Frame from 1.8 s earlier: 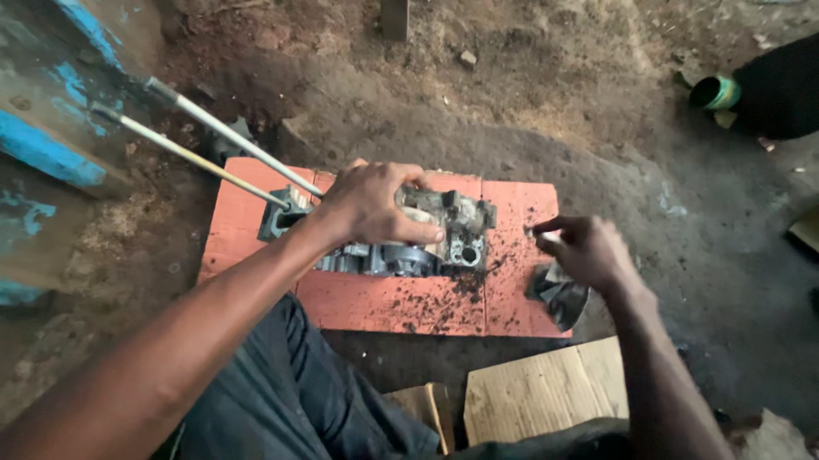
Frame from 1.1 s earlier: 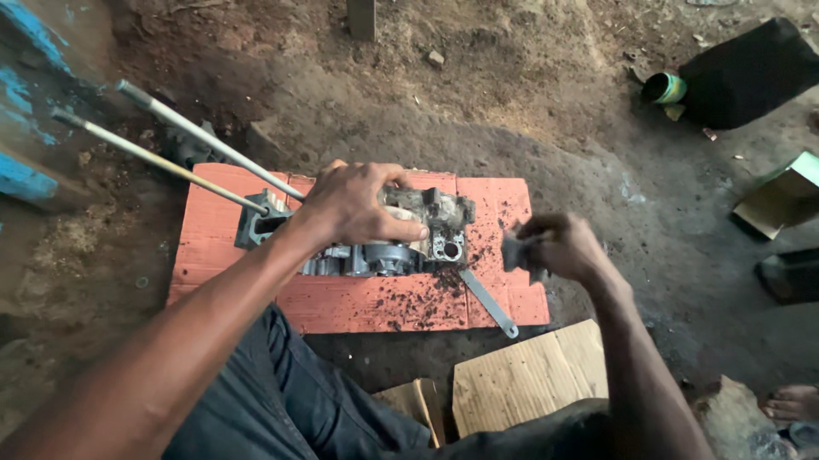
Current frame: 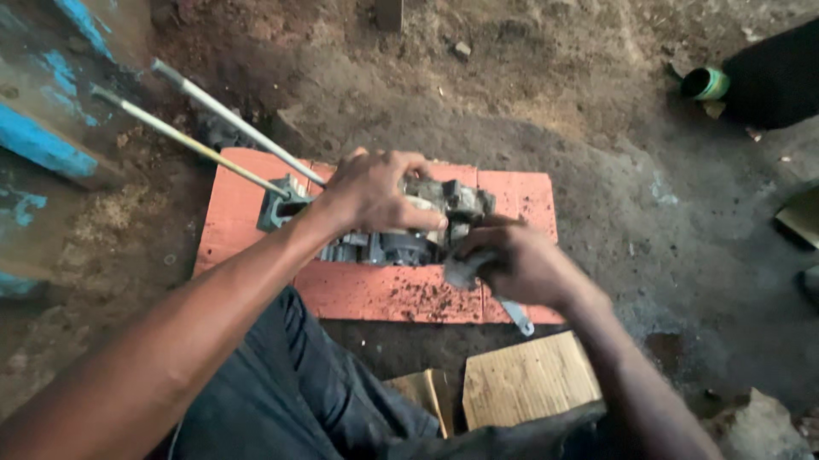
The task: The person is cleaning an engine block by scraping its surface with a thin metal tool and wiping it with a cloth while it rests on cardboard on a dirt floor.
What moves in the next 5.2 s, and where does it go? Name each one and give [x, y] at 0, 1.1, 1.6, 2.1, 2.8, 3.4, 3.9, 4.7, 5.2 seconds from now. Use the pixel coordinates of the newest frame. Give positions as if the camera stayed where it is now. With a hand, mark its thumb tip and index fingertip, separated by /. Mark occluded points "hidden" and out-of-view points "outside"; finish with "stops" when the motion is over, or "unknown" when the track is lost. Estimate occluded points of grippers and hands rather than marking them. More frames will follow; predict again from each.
metal engine block with two long studs: [379, 225] [380, 222] [372, 222] [380, 213] [377, 214] [263, 195] [272, 191] stops
dirty grey cloth: [467, 264] [464, 268] [487, 183] [472, 192] [483, 155] [360, 151] [418, 157] [400, 191] [391, 227]
left hand: [437, 225]/[427, 177] [437, 227]/[427, 179] [422, 255]/[425, 169] [428, 244]/[435, 173] [393, 236]/[398, 195] [291, 222]/[313, 146] [306, 214]/[332, 164] [299, 220]/[329, 150] [301, 216]/[324, 147]
right hand: [487, 263]/[467, 238] [477, 277]/[457, 254] [483, 211]/[480, 183] [495, 206]/[485, 168] [484, 151]/[472, 150] [380, 151]/[366, 123] [433, 177]/[402, 160] [424, 201]/[388, 177] [409, 222]/[384, 204]

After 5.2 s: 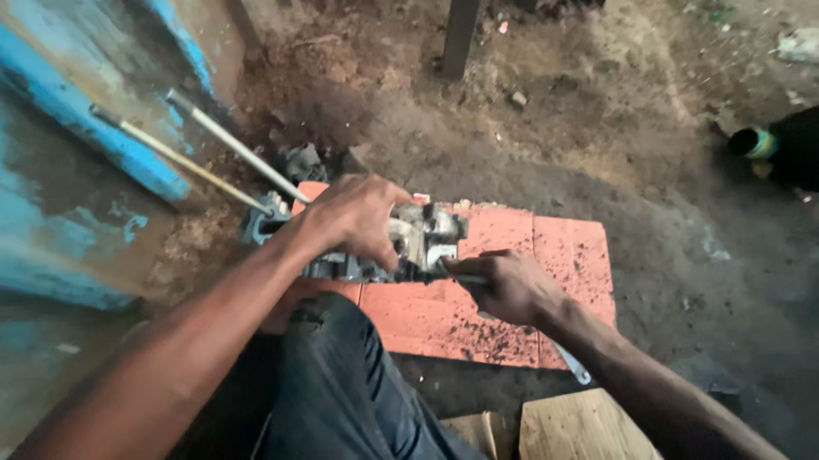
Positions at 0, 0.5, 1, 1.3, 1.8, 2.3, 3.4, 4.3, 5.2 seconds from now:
dirty grey cloth: [468, 277] [506, 278] [537, 243] [470, 244] [518, 294] [504, 325] stops
thin flat metal scraper blade: [571, 362] [571, 362] [571, 362] [571, 362] [571, 362] [568, 354] [531, 328] [541, 317] hidden
right hand: [477, 270]/[452, 251] [509, 286]/[481, 263] [535, 270]/[508, 245] [490, 281]/[457, 255] [515, 301]/[522, 277] [557, 346]/[570, 341] [538, 357]/[510, 319] [529, 328]/[523, 324] [487, 259]/[478, 248]

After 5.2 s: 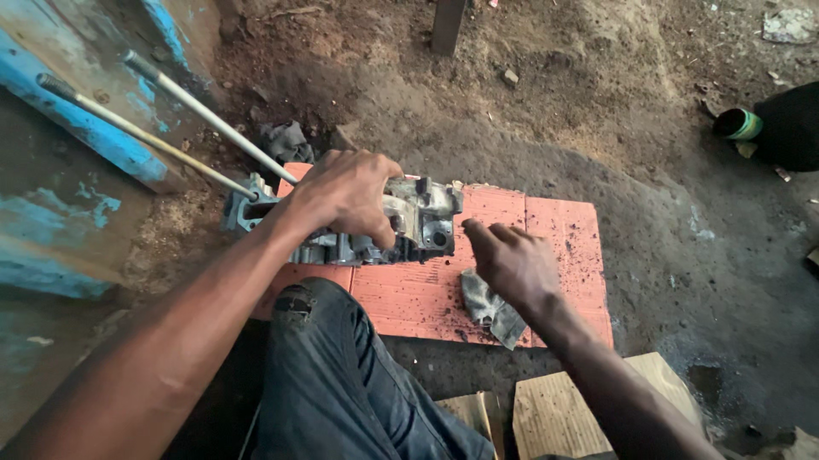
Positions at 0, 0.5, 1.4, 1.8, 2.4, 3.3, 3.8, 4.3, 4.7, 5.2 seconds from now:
thin flat metal scraper blade: hidden hidden hidden hidden [465, 232] [472, 227] [489, 240] [478, 229] [484, 244] hidden
right hand: [476, 238]/[467, 227] [472, 245]/[458, 220] [485, 236]/[484, 243] [480, 228]/[494, 250] [462, 235]/[471, 228] [468, 232]/[477, 221] [470, 221]/[477, 227] [468, 227]/[479, 230] [468, 230]/[479, 241] [472, 243]/[481, 260]

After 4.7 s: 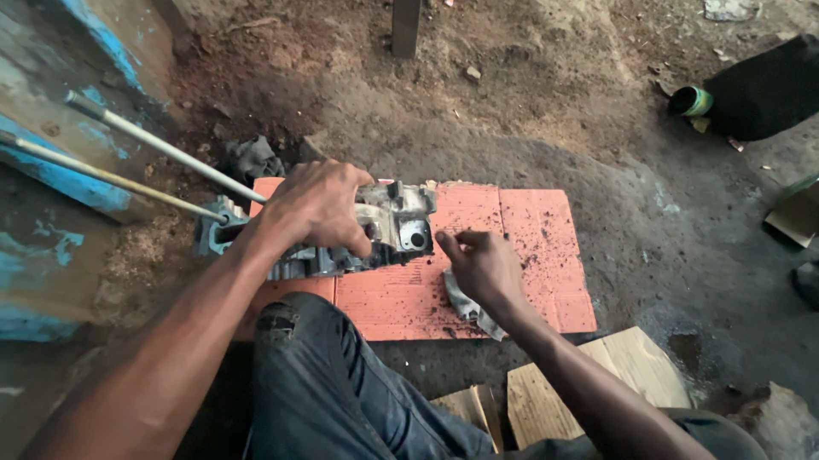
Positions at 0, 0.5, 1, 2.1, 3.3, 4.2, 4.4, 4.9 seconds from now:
thin flat metal scraper blade: [458, 247] hidden hidden hidden [449, 265] [451, 252] [453, 249] [453, 259]
right hand: [441, 234]/[455, 243] [447, 247]/[459, 262] [448, 239]/[461, 249] [446, 233]/[461, 240] [448, 262]/[452, 266] [447, 251]/[453, 252] stops

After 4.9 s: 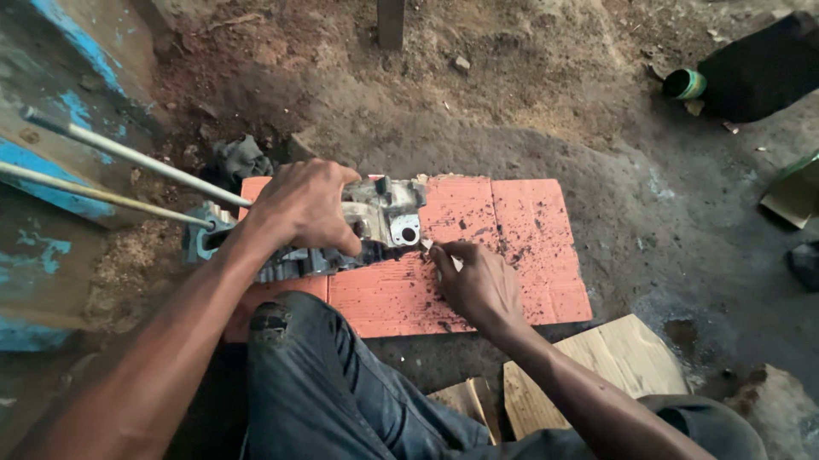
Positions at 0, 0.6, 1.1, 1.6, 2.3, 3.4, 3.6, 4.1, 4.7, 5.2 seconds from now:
thin flat metal scraper blade: [438, 250] [437, 239] [431, 238] [441, 237] [446, 228] [435, 205] [448, 205] [436, 201] [415, 199] [435, 180]
left hand: [346, 248]/[351, 176] [342, 248]/[349, 180] [339, 252]/[351, 184] [339, 250]/[352, 180] [346, 249]/[354, 180] [352, 249]/[360, 178] [352, 246]/[358, 186] [353, 245]/[361, 179] [355, 246]/[361, 187] [357, 245]/[367, 185]
right hand: [434, 243]/[440, 244] [433, 244]/[436, 241] [438, 242]/[434, 242] [435, 232]/[439, 231] [438, 227]/[441, 219] [431, 219]/[434, 212] [440, 207]/[441, 202] [436, 211]/[436, 209] [418, 205]/[423, 205] [426, 195]/[428, 194]

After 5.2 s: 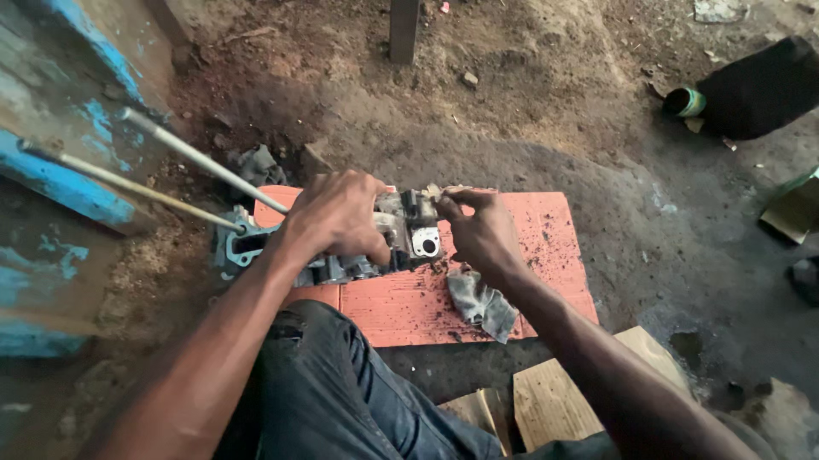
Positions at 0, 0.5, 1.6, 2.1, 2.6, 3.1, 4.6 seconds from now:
thin flat metal scraper blade: [447, 195] [448, 193] [467, 200] [463, 213] [457, 195] [469, 216] [469, 237]
left hand: [371, 259]/[380, 199] [371, 259]/[376, 196] [374, 264]/[382, 201] [366, 261]/[373, 195] [365, 258]/[375, 191] [355, 262]/[371, 189] [355, 262]/[372, 210]
right hand: [438, 210]/[440, 209] [433, 203]/[440, 209] [461, 200]/[461, 204] [459, 218]/[460, 216] [461, 204]/[460, 193] [473, 222]/[458, 208] [474, 244]/[467, 231]

